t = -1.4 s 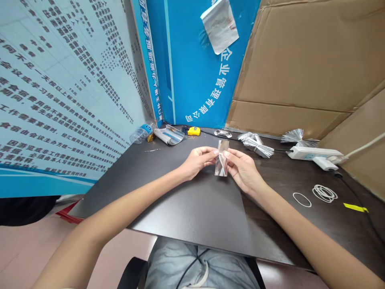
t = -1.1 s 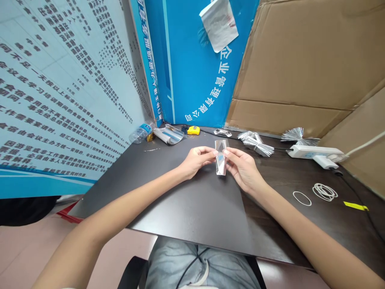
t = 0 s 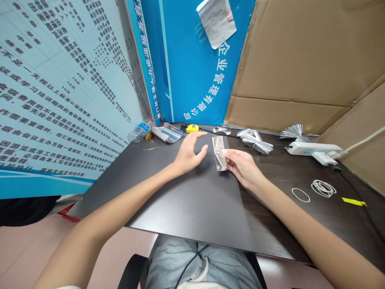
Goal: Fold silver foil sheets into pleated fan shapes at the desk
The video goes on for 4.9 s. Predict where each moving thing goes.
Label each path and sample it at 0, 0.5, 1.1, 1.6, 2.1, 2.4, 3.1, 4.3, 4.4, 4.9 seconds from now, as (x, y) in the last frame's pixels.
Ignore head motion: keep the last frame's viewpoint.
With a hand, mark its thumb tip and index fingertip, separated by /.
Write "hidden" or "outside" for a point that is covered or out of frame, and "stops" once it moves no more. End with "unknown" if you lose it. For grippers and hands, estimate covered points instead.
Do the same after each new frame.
folded silver foil sheet: (220, 154) (219, 145) (219, 152) (217, 154) (219, 153) (219, 152) (220, 155) (219, 162) (218, 164) (217, 166)
left hand: (208, 147)/(209, 138) (214, 152)/(215, 151) (215, 146)/(216, 144) (216, 147)/(214, 147) (215, 145)/(215, 145) (218, 150)/(215, 147) (219, 152)/(215, 151) stops

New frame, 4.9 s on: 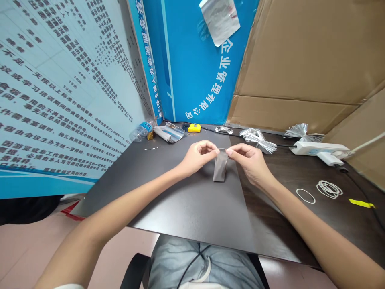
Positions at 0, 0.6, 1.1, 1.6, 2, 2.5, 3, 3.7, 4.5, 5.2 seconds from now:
folded silver foil sheet: (220, 165) (219, 157) (217, 164) (218, 165) (217, 168) (216, 169) (216, 167) (216, 167) (216, 168) (217, 171)
left hand: (222, 151)/(217, 152) (205, 154)/(215, 155) (213, 173)/(216, 174) (219, 177)/(219, 171) (219, 181)/(224, 162) (218, 184)/(224, 161) (217, 184)/(217, 148) (219, 185)/(214, 148) (218, 184)/(214, 150) (222, 170)/(220, 165)
right hand: (227, 151)/(228, 152) (223, 164)/(220, 165) (225, 175)/(217, 175) (229, 179)/(219, 178) (229, 181)/(218, 180) (229, 182)/(217, 181) (229, 181)/(218, 181) (231, 172)/(221, 170) (231, 165)/(222, 163) (232, 164)/(224, 160)

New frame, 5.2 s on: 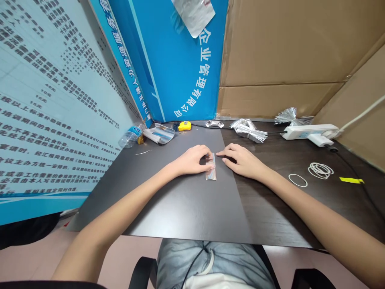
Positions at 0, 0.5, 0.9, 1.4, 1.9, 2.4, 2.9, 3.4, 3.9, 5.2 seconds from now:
folded silver foil sheet: (211, 167) (211, 167) (210, 167) (209, 169) (209, 168) (209, 165) (206, 153) (207, 152) (213, 153) (209, 149)
left hand: (214, 166)/(212, 161) (216, 177)/(217, 158) (216, 181)/(217, 156) (214, 184)/(217, 155) (213, 176)/(217, 155) (214, 169)/(212, 148) (201, 146)/(199, 140) (209, 149)/(209, 146) (209, 153)/(207, 146) (211, 152)/(206, 154)
right hand: (225, 158)/(216, 155) (226, 159)/(215, 158) (227, 167)/(215, 167) (229, 180)/(213, 181) (227, 183)/(212, 185) (209, 179)/(210, 157) (211, 156)/(210, 147) (207, 157)/(211, 152) (210, 160)/(209, 155) (216, 148)/(214, 144)

